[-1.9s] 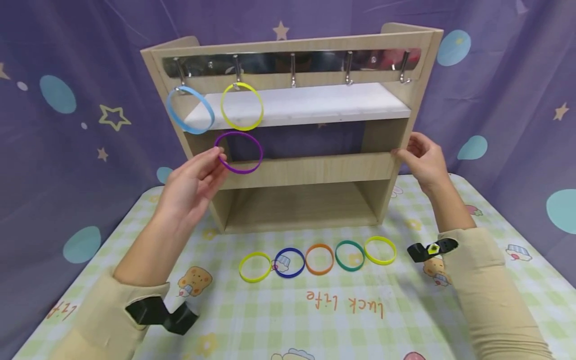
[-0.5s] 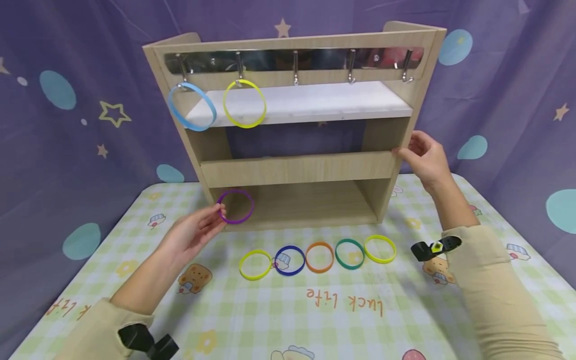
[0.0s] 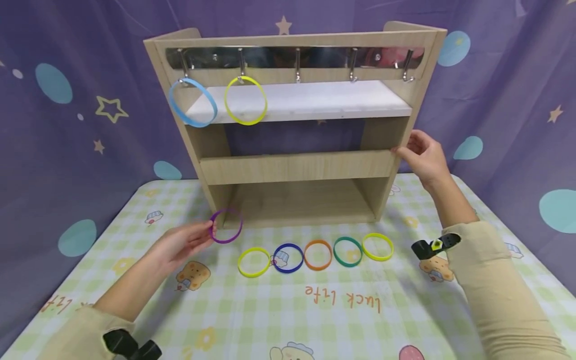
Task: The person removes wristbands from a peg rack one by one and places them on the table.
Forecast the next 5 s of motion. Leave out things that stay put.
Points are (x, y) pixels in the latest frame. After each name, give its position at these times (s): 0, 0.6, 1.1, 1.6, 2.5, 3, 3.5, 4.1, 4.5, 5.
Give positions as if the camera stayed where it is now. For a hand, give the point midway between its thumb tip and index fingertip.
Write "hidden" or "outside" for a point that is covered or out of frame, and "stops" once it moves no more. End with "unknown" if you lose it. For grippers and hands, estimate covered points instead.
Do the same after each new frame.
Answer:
purple wristband: (226, 225) (222, 260) (222, 267) stops
yellow wristband: (246, 101) (246, 101) (246, 101) (246, 101) (246, 101) (246, 101) (248, 101) (253, 98) (254, 119) (234, 147)
left hand: (207, 225) (205, 253) (206, 257) (211, 235) (224, 148) (223, 122) (230, 116) (228, 103) (229, 119) (212, 145)

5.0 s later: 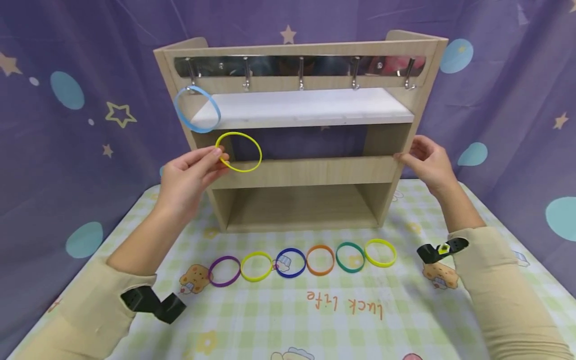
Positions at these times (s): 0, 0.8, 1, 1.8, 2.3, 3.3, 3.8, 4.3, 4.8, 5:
yellow wristband: (239, 152) (218, 175) (217, 185) (201, 229) (191, 261) (192, 273) stops
left hand: (217, 150) (196, 174) (195, 183) (186, 224) (177, 250) (178, 256) (184, 234) (189, 189) (191, 157) (189, 148)

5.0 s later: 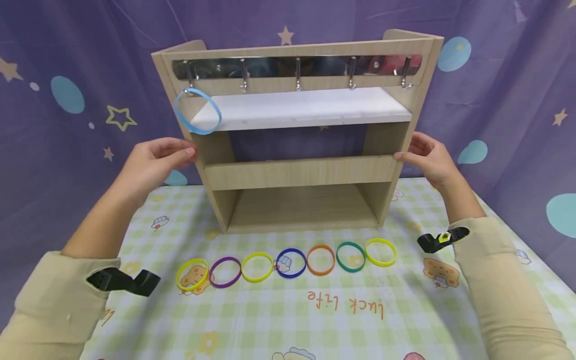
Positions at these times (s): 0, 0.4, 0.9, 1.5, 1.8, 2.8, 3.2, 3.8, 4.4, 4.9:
light blue wristband: (198, 111) (195, 109) (200, 112) (199, 111) (196, 107) (175, 135) (167, 140) (174, 188) (176, 229) (167, 249)
left hand: (188, 150) (184, 129) (180, 125) (176, 115) (172, 110) (147, 129) (143, 143) (152, 186) (157, 220) (156, 236)

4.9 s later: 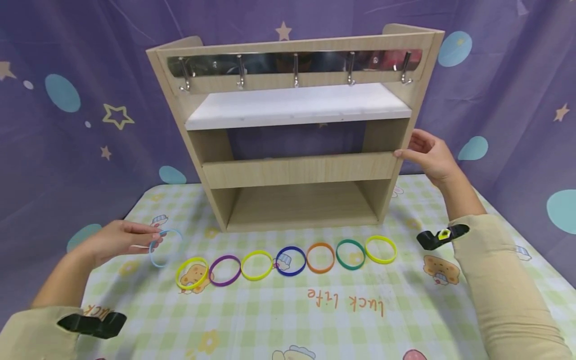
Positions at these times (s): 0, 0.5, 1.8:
light blue wristband: (166, 248) (160, 264) (160, 275)
left hand: (155, 235) (151, 252) (141, 242)

